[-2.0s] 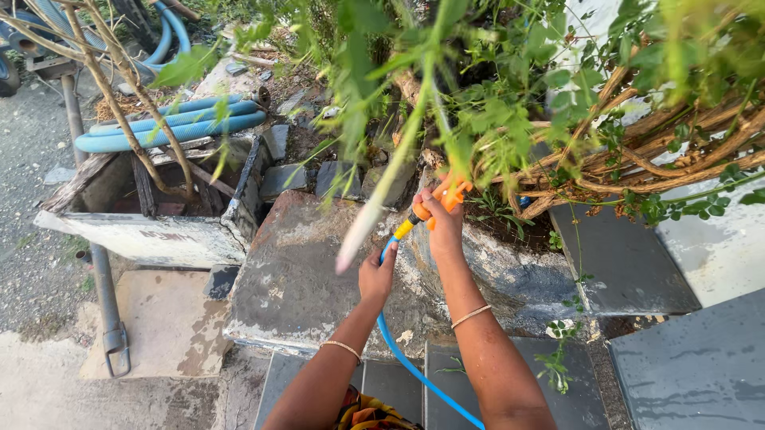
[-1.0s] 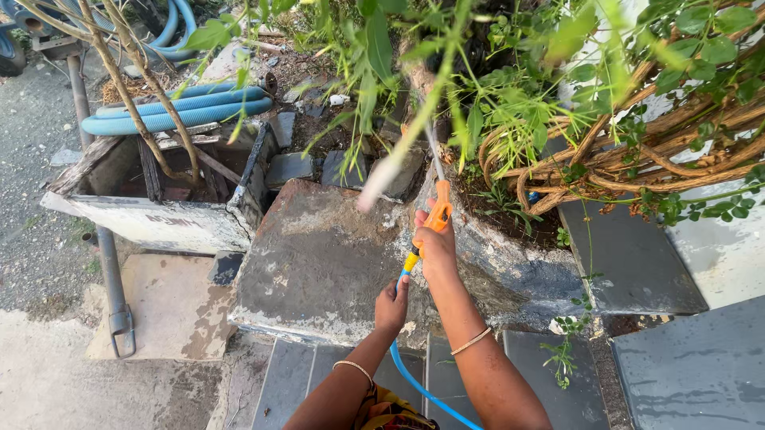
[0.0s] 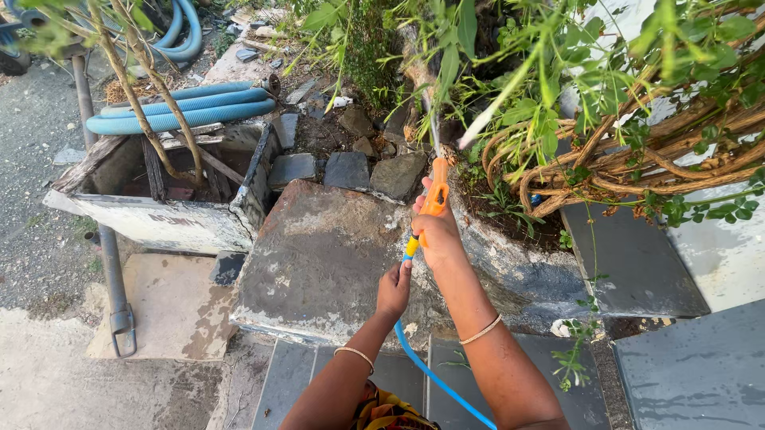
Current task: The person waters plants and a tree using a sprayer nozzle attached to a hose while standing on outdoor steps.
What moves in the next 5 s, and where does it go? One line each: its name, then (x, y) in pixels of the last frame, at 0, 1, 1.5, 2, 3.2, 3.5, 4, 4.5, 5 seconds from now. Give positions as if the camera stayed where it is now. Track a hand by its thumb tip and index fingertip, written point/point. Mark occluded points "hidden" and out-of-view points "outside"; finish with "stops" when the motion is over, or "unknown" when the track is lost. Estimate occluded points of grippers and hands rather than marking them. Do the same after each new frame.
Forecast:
orange sprayer nozzle: (436, 191) (423, 188) (464, 181) (456, 203) (448, 208) (428, 203) (411, 189) (456, 168) (443, 212)
thin blue garden hose: (428, 373) (431, 370) (449, 361) (431, 383) (434, 385) (432, 381) (428, 362) (434, 350) (428, 351)
left hand: (408, 262)/(405, 279) (406, 257)/(407, 276) (430, 244)/(427, 261) (426, 269)/(421, 289) (424, 275)/(421, 294) (412, 271)/(411, 290) (397, 255)/(397, 273) (418, 232)/(415, 249) (422, 255)/(420, 264)
right hand: (416, 228)/(425, 182) (410, 227)/(411, 180) (444, 219)/(450, 170) (438, 234)/(443, 195) (434, 240)/(435, 200) (417, 237)/(416, 196) (402, 225)/(398, 182) (434, 196)/(443, 152) (426, 245)/(433, 202)

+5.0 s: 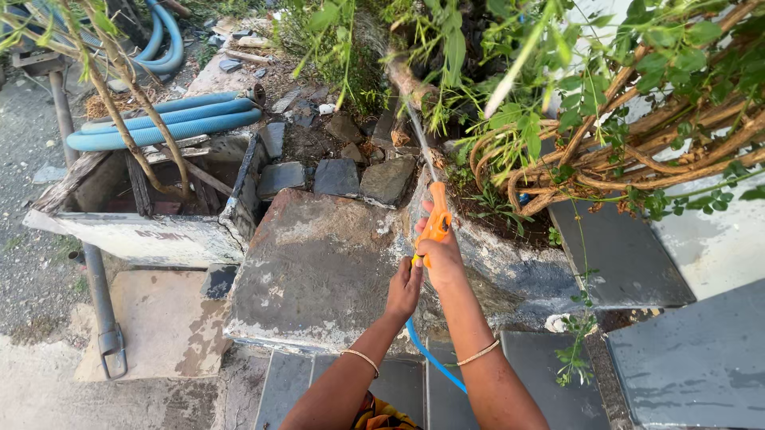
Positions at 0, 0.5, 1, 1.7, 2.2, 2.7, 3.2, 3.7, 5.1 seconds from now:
orange sprayer nozzle: (438, 217) (453, 251) (480, 272) (517, 296) (505, 285) (520, 294) (545, 308) (581, 303) (551, 339)
thin blue garden hose: (430, 357) (431, 407) outside outside outside outside outside outside outside
left hand: (418, 261)/(417, 270) (426, 298)/(423, 308) (444, 316)/(443, 334) (484, 340)/(471, 362) (474, 335)/(466, 355) (487, 341)/(473, 364) (509, 351)/(492, 371) (530, 342)/(522, 349) (490, 313)/(534, 316)
right hand: (422, 251)/(426, 208) (430, 278)/(443, 244) (449, 284)/(473, 262) (490, 301)/(511, 285) (475, 298)/(494, 275) (492, 301)/(511, 280) (514, 313)/(536, 292) (540, 310)/(574, 284) (486, 346)/(555, 313)

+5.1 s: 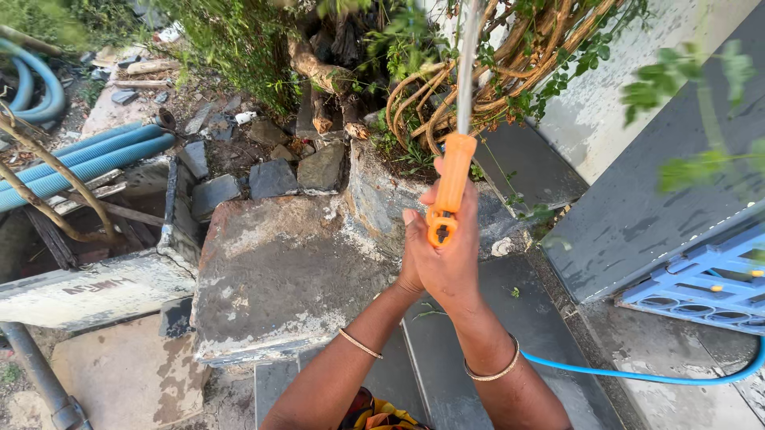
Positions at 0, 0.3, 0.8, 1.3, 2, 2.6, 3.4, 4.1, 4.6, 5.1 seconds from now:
orange sprayer nozzle: (449, 191) (457, 201) (562, 242) (606, 272) (656, 299) (754, 299) (652, 285) (559, 308) (524, 309) (489, 290)
thin blue garden hose: (574, 368) (592, 380) (648, 403) (680, 426) outside outside (587, 421) (531, 406) (511, 411) (484, 406)
left hand: (417, 213)/(454, 208) (428, 216)/(466, 206) (514, 268)/(529, 260) (545, 304)/(552, 292) (584, 328)/(577, 320) (632, 311)/(605, 301) (577, 317)/(557, 315) (520, 346)/(506, 361) (491, 354)/(481, 372) (460, 336)/(450, 353)
right hand: (408, 219)/(444, 167) (414, 227)/(448, 177) (508, 266)/(557, 214) (551, 295)/(596, 248) (607, 310)/(650, 265) (696, 301)/(751, 251) (614, 293)/(645, 253) (536, 318)/(548, 285) (497, 324)/(511, 290) (465, 305)/(479, 271)

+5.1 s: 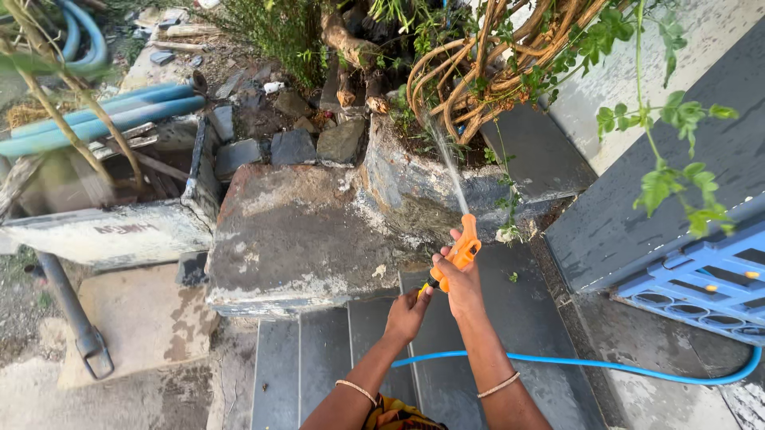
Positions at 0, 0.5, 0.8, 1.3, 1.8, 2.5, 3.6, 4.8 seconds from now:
orange sprayer nozzle: (461, 248) (446, 226) (442, 217) (435, 202) (405, 201) (352, 190) (379, 181) (395, 190)
thin blue garden hose: (445, 355) (428, 343) (424, 339) (421, 325) (411, 325) (385, 307) (393, 324) (398, 319)
left hand: (430, 289)/(421, 307) (417, 267)/(412, 284) (412, 258)/(408, 270) (408, 241)/(407, 254) (388, 247)/(394, 257) (348, 234)/(351, 229) (364, 226)/(362, 240) (376, 226)/(372, 239)
right hand: (436, 259)/(455, 231) (420, 236)/(439, 209) (414, 229)/(435, 201) (409, 212)/(430, 186) (382, 218)/(396, 189) (332, 214)/(341, 178) (359, 200)/(368, 169) (380, 213)/(387, 177)

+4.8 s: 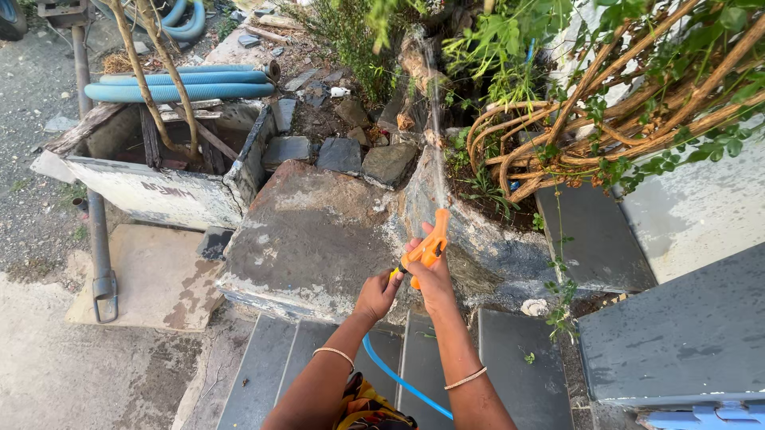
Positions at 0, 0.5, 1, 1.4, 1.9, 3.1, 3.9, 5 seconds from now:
orange sprayer nozzle: (432, 244) (414, 239) (405, 240) (380, 230) (323, 206) (351, 189) (397, 144) (421, 90)
thin blue garden hose: (397, 379) (395, 376) (385, 377) (373, 370) (352, 355) (362, 346) (387, 303) (416, 245)
left hand: (401, 274)/(393, 283) (391, 271)/(386, 279) (382, 273)/(375, 286) (362, 267)/(359, 278) (318, 250)/(326, 265) (339, 231)/(342, 243) (378, 190)/(374, 207) (400, 132)/(395, 150)
right hand: (409, 263)/(427, 227) (392, 259)/(409, 223) (386, 261)/(401, 225) (360, 255)/(374, 215) (312, 235)/(316, 193) (334, 215)/(346, 173) (379, 169)/(393, 131) (405, 108)/(418, 74)

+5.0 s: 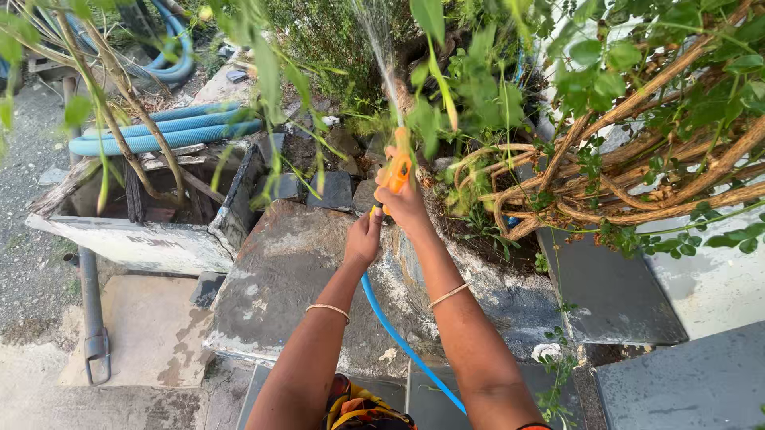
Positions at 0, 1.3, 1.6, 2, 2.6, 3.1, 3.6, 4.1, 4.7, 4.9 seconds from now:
orange sprayer nozzle: (397, 167) (389, 211) (388, 210) (398, 215) (401, 226) (383, 255) (369, 314) (426, 382) outside outside
thin blue garden hose: (403, 345) (391, 375) (389, 373) (393, 381) (388, 395) (374, 426) outside outside outside outside
left hand: (378, 210)/(375, 226) (372, 252)/(370, 266) (371, 251)/(371, 264) (378, 252)/(373, 269) (378, 266)/(376, 273) (363, 297)/(359, 311) (349, 355)/(345, 368) (387, 424)/outside outside outside
right hand: (379, 190)/(392, 148) (374, 234)/(383, 198) (373, 232)/(384, 198) (381, 234)/(393, 197) (383, 246)/(395, 211) (367, 277)/(379, 240) (349, 338)/(364, 297) (398, 402)/(424, 361) outside/(484, 408) outside/(496, 412)

